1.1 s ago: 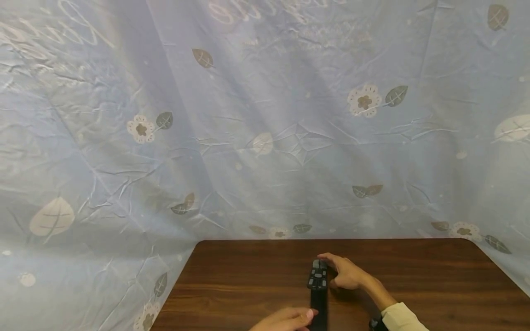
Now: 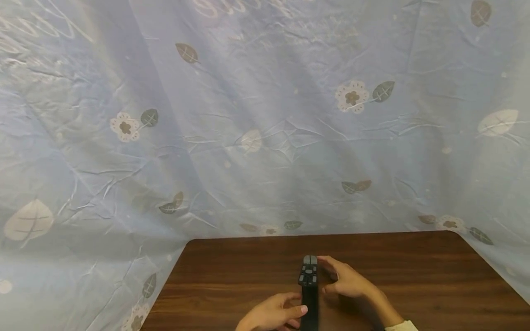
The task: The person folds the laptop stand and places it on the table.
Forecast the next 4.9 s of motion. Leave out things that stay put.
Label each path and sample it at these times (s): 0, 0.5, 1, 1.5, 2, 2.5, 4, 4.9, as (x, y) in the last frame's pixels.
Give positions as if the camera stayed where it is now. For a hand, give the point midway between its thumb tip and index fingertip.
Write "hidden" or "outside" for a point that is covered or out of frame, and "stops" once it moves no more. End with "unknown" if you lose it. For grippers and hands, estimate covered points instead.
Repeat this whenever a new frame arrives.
left hand: (294, 295) (298, 304) (301, 306) (288, 275) (296, 267) stops

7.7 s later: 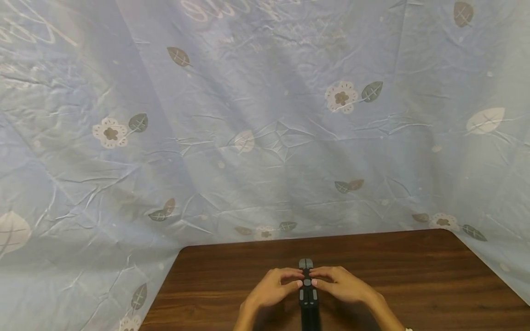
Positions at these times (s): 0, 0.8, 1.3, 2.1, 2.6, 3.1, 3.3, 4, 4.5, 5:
left hand: (294, 273) (294, 276) (295, 279) (295, 289) (296, 292) (296, 291) (296, 291) (296, 290) (295, 288) (287, 271)
right hand: (301, 272) (300, 274) (300, 278) (301, 289) (301, 297) (301, 296) (301, 295) (302, 295) (302, 291) (303, 274)

